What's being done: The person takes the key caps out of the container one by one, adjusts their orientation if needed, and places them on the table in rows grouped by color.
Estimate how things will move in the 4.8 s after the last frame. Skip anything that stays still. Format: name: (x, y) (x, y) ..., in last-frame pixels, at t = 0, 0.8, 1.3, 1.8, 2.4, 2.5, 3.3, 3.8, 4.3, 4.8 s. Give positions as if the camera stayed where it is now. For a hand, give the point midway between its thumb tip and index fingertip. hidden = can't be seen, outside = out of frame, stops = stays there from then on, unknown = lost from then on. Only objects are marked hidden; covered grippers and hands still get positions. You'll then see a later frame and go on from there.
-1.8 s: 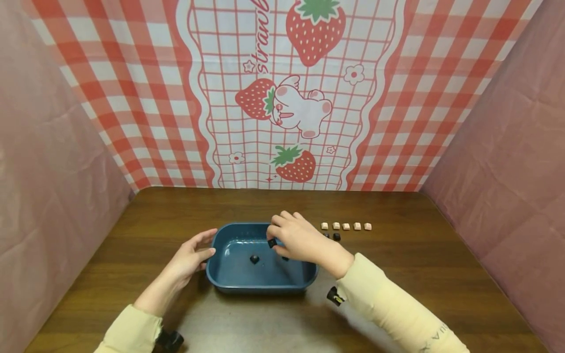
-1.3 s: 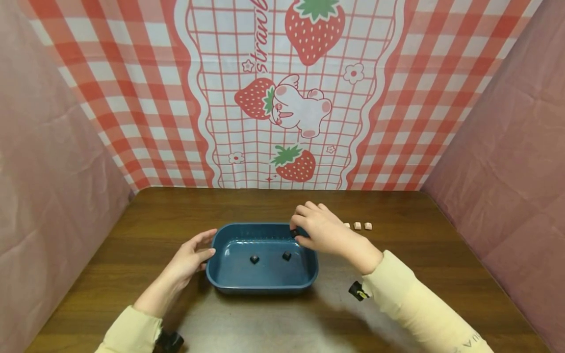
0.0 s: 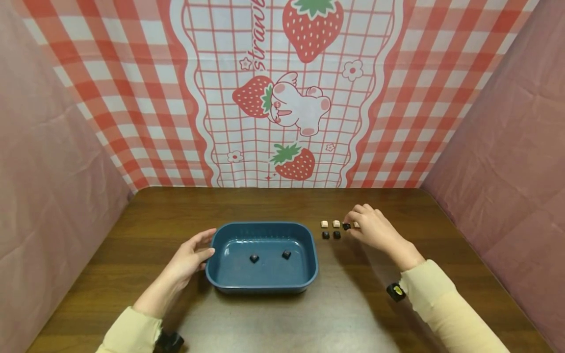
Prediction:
right hand: (351, 227) (351, 233) (352, 233) (350, 227) (335, 223) (328, 224) (296, 237) (287, 249) (290, 253) (291, 254)

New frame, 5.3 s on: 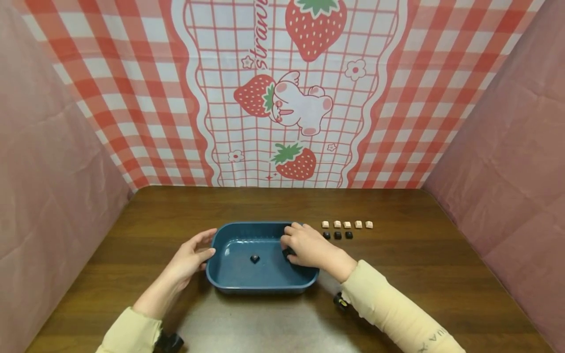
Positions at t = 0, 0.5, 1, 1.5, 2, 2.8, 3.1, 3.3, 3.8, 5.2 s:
black keycap: (288, 252) (290, 245) (306, 231) (325, 224) (345, 223) (361, 230) (361, 234) (361, 235) (360, 235) hidden
right hand: (291, 253) (296, 246) (309, 234) (331, 224) (351, 223) (365, 230) (366, 234) (367, 235) (366, 235) (328, 223)

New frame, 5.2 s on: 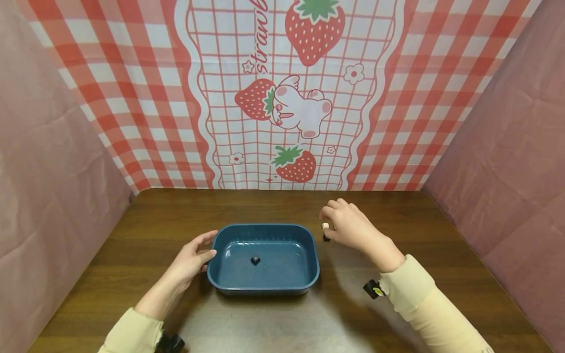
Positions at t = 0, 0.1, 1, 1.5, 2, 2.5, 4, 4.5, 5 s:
black keycap: (255, 261) (255, 261) (255, 261) (255, 261) (257, 260) (263, 264) (296, 237) (325, 224) (354, 217)
right hand: (328, 224) (322, 225) (274, 250) (263, 259) (262, 263) (267, 264) (299, 238) (330, 225) (356, 220)

